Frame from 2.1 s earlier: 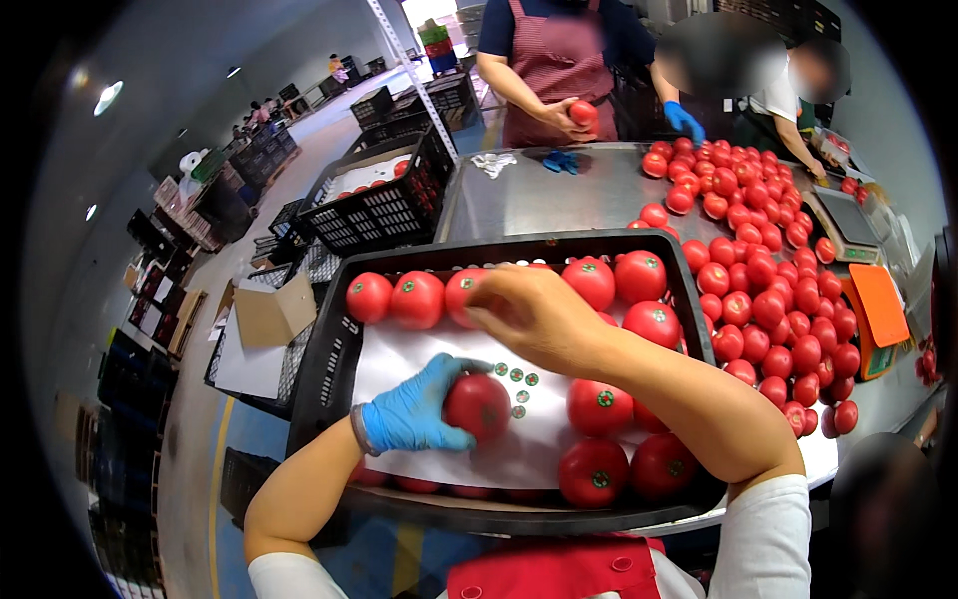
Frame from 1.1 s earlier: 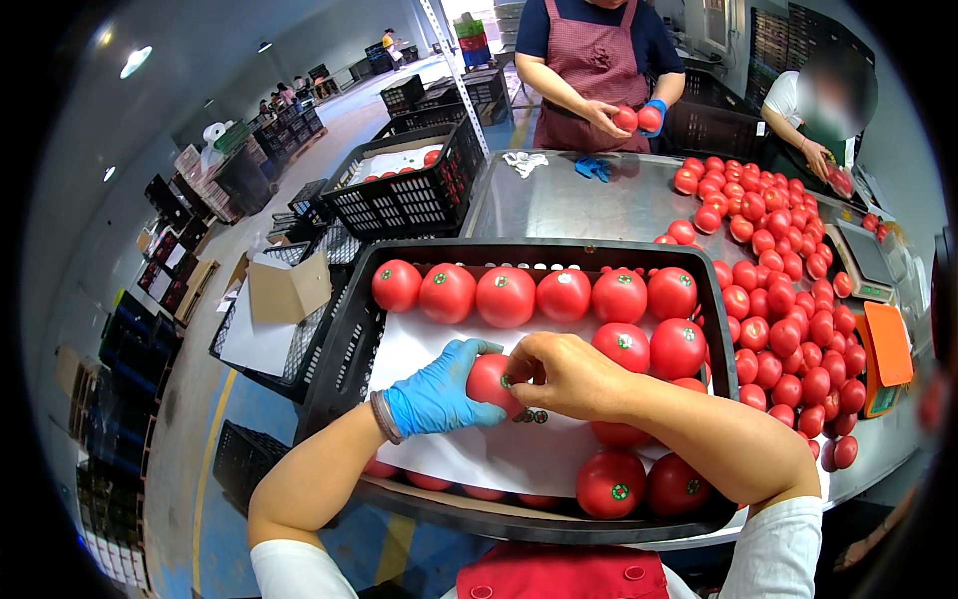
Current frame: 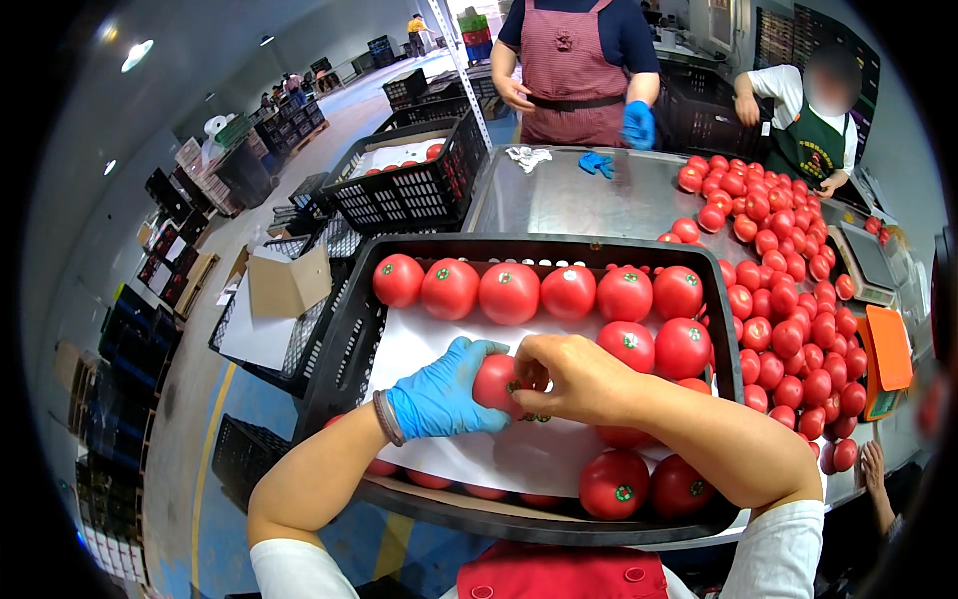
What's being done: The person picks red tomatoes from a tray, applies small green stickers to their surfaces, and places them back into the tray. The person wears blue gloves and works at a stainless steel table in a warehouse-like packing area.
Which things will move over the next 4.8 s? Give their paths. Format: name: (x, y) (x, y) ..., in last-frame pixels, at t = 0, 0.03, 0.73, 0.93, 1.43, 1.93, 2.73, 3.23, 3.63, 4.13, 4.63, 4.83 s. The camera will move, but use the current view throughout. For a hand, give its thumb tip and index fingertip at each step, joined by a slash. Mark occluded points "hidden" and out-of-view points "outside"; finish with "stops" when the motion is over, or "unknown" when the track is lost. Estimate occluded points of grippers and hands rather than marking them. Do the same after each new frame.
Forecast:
red tomato: (501, 386) (501, 387) (484, 350) (479, 341) (525, 273) (814, 316) hidden hidden hidden hidden hidden hidden
red tomato: (361, 442) (361, 442) (361, 442) (361, 442) (361, 442) (368, 439) (477, 339) (480, 351) (499, 365) (502, 378) stops
small round green sticker: hidden hidden hidden hidden hidden hidden (475, 345) (491, 354) (505, 361) (523, 371) stops
left hand: (503, 426)/(500, 353) (503, 427)/(500, 353) (469, 317)/(493, 337) (446, 290)/(497, 331) (439, 315)/(474, 373) (375, 470)/(367, 409) (448, 289)/(481, 297) (469, 294)/(501, 318) (493, 316)/(514, 334) (509, 332)/(529, 341) stops
right hand: (524, 395)/(525, 382) (524, 392)/(525, 381) (571, 384)/(566, 381) (569, 370)/(557, 352) (510, 327)/(535, 218) (826, 307)/(812, 313) (513, 364)/(499, 314) (516, 372)/(497, 358) (527, 380)/(524, 361) (528, 397)/(529, 369) (524, 398)/(540, 371) (528, 399)/(532, 367)

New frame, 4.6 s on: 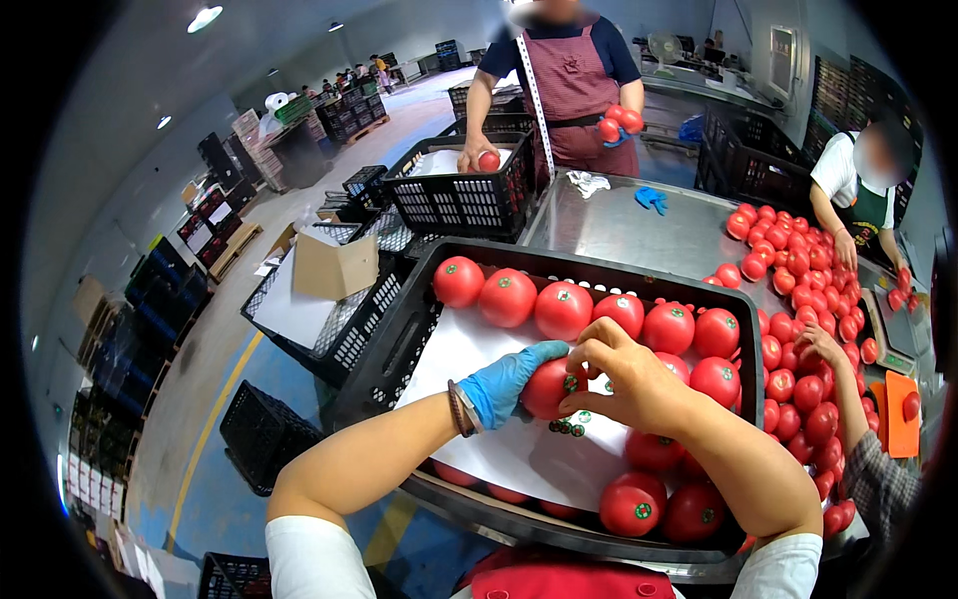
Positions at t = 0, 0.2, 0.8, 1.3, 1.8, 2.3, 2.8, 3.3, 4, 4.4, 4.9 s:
red tomato: (552, 388) (552, 386) (554, 389) (556, 393) (556, 393) (547, 351) (558, 346) (663, 303) hidden hidden hidden
red tomato: (507, 298) (507, 298) (507, 298) (507, 298) (507, 298) (507, 298) (507, 298) (507, 298) (500, 299) (506, 313) (551, 341)
small round green sticker: (504, 283) (504, 283) (504, 283) (504, 283) (504, 283) (504, 283) (504, 283) (500, 284) (495, 286) (503, 317) (552, 347)
left hand: (563, 344)/(579, 361) (562, 342)/(577, 362) (559, 348)/(573, 368) (566, 352)/(576, 378) (565, 349)/(577, 370) (533, 304)/(554, 332) (518, 301)/(567, 345) (529, 319)/(549, 382) (501, 332)/(493, 257) (517, 342)/(512, 279) (547, 378)/(562, 297)
right hand: (566, 409)/(585, 386) (569, 411)/(578, 382) (570, 413)/(578, 384) (576, 391)/(576, 382) (576, 390)/(576, 379) (606, 398)/(609, 396) (573, 379)/(567, 309) (594, 338)/(615, 264) (820, 285)/(809, 278) (542, 347)/(539, 334) (565, 361)/(567, 339)

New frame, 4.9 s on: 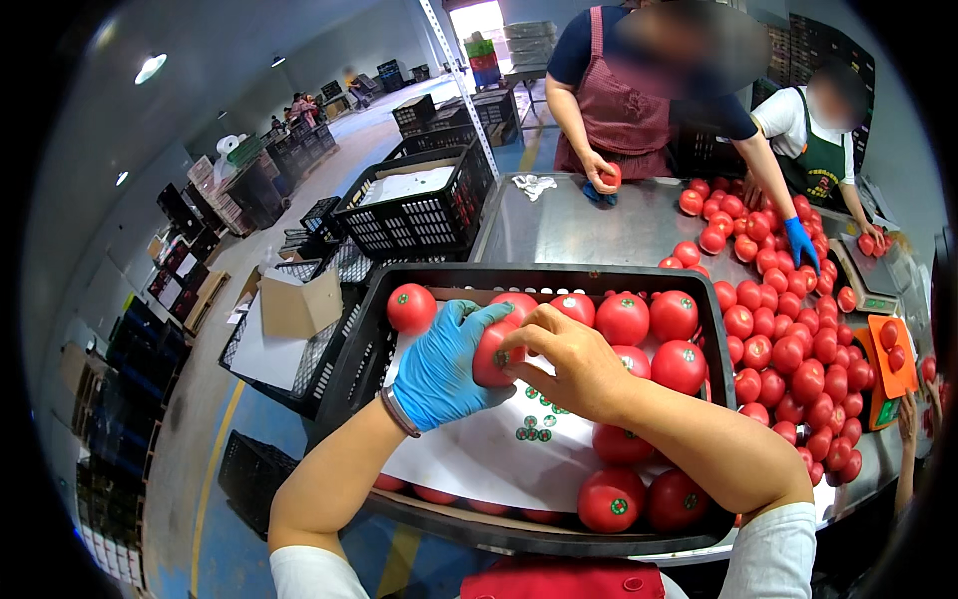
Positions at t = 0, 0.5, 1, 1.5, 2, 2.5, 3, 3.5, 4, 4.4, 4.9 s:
red tomato: (501, 352) (502, 350) (503, 352) (500, 350) (461, 320) (467, 328) (483, 357) (491, 348) (484, 345) stops
left hand: (505, 388)/(504, 307) (506, 383)/(494, 309) (508, 388)/(496, 310) (506, 383)/(496, 309) (489, 335)/(451, 289) (439, 285)/(490, 316) (483, 340)/(502, 318) (489, 347)/(494, 319) (464, 323)/(482, 301) (466, 317)/(488, 306) (447, 293)/(494, 317)
right hand: (516, 370)/(513, 349) (507, 374)/(512, 347) (506, 376)/(515, 348) (510, 365)/(516, 350) (544, 403)/(541, 405) (517, 372)/(517, 309) (492, 412)/(493, 312) (495, 392)/(505, 308) (485, 395)/(508, 309) (497, 395)/(506, 300) (499, 368)/(504, 321)

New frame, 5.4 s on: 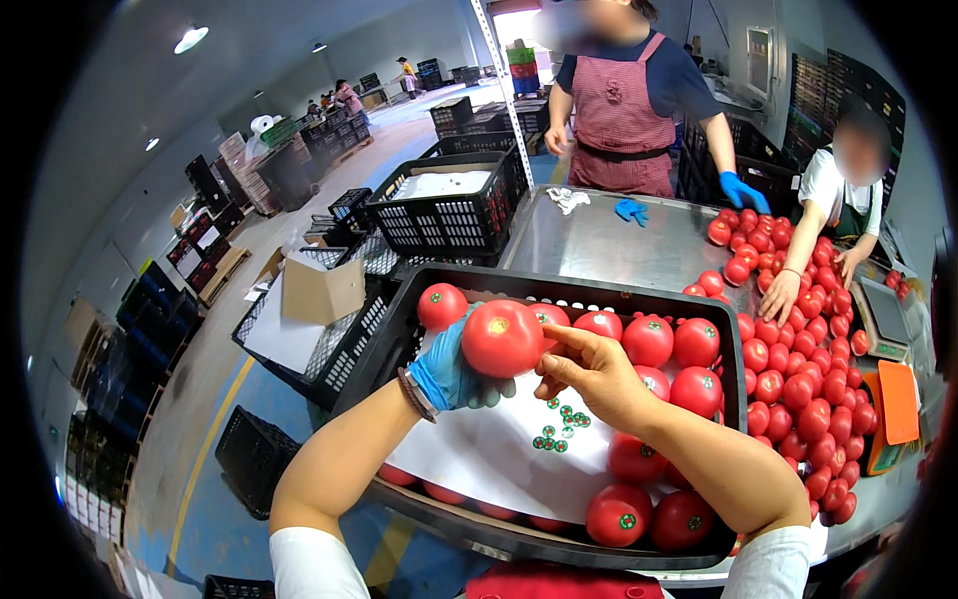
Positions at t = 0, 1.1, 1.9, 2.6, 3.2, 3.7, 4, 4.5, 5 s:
red tomato: (501, 338) (555, 368) (802, 357) hidden hidden hidden hidden hidden hidden
red tomato: (442, 307) (442, 307) (449, 328) (498, 325) (510, 335) (510, 335) (510, 335) (509, 328) (480, 313)
small round green sticker: (436, 297) (436, 297) (477, 315) (516, 331) (529, 342) (529, 343) (531, 349) hidden hidden
left hand: (488, 304)/(533, 332) (566, 344)/(575, 326) (454, 356)/(445, 299) (519, 357)/(490, 282) (524, 368)/(504, 293) (521, 370)/(505, 295) (523, 371)/(508, 294) (524, 359)/(502, 285) (453, 273)/(501, 312)
right hand: (543, 358)/(536, 328) (538, 409)/(548, 326) (819, 351)/(799, 349) (520, 345)/(530, 323) (529, 364)/(536, 338) (528, 368)/(537, 339) (530, 367)/(538, 344) (539, 364)/(541, 355) (549, 409)/(550, 385)

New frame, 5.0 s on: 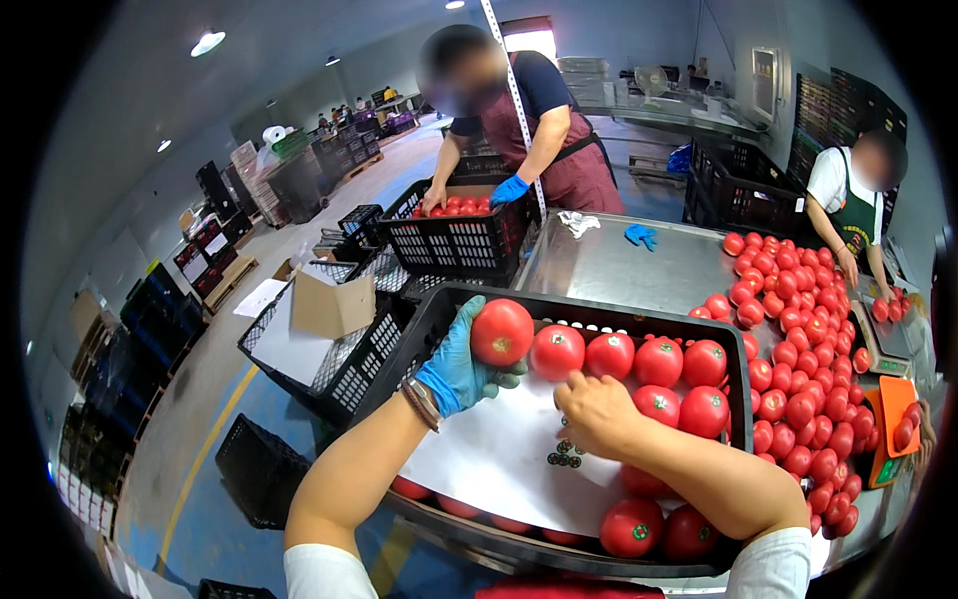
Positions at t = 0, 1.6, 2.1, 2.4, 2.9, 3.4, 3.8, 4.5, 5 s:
red tomato: (501, 332) (816, 355) hidden hidden hidden hidden hidden hidden hidden
red tomato: (632, 527) (632, 527) (630, 527) (595, 462) (537, 372) (571, 357) (561, 348) (564, 342) (570, 344)
small round green sticker: (639, 532) (639, 532) (636, 528) (596, 452) hidden hidden hidden hidden hidden
left hand: (476, 293)/(520, 332) (569, 495)/(601, 458) (602, 550)/(667, 496) (583, 505)/(614, 423) (540, 406)/(524, 338) (563, 404)/(547, 326) (554, 385)/(528, 310) (570, 386)/(531, 309) (586, 395)/(541, 339)
right hand: (562, 427)/(564, 404) (831, 344)/(809, 339) (656, 258)/(641, 268) (584, 347)/(578, 351) (558, 386)/(555, 365) (600, 353)/(604, 352) (585, 447)/(584, 437) (580, 445)/(586, 421) (619, 377)/(601, 330)

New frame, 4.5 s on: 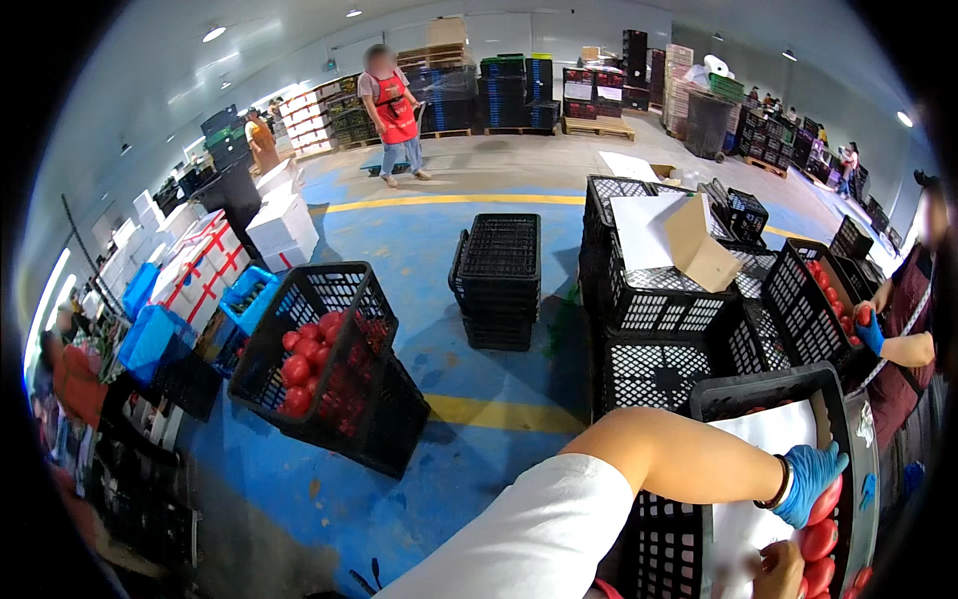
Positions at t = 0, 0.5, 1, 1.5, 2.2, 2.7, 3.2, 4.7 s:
red tomato: (823, 496) (821, 501) (822, 504) (808, 498) (808, 502) (826, 528) hidden hidden
left hand: (791, 522)/(835, 451) (793, 540)/(818, 475) (812, 527)/(812, 490) (831, 455)/(806, 504) (833, 455)/(805, 507) (832, 492)/(772, 544) (804, 529)/(769, 543) (795, 523)/(772, 527)
right hand: (751, 560)/(768, 552) (796, 552)/(830, 516) (786, 555)/(828, 514) (798, 524)/(822, 497) (832, 514)/(797, 518) (833, 520)/(822, 508) unknown

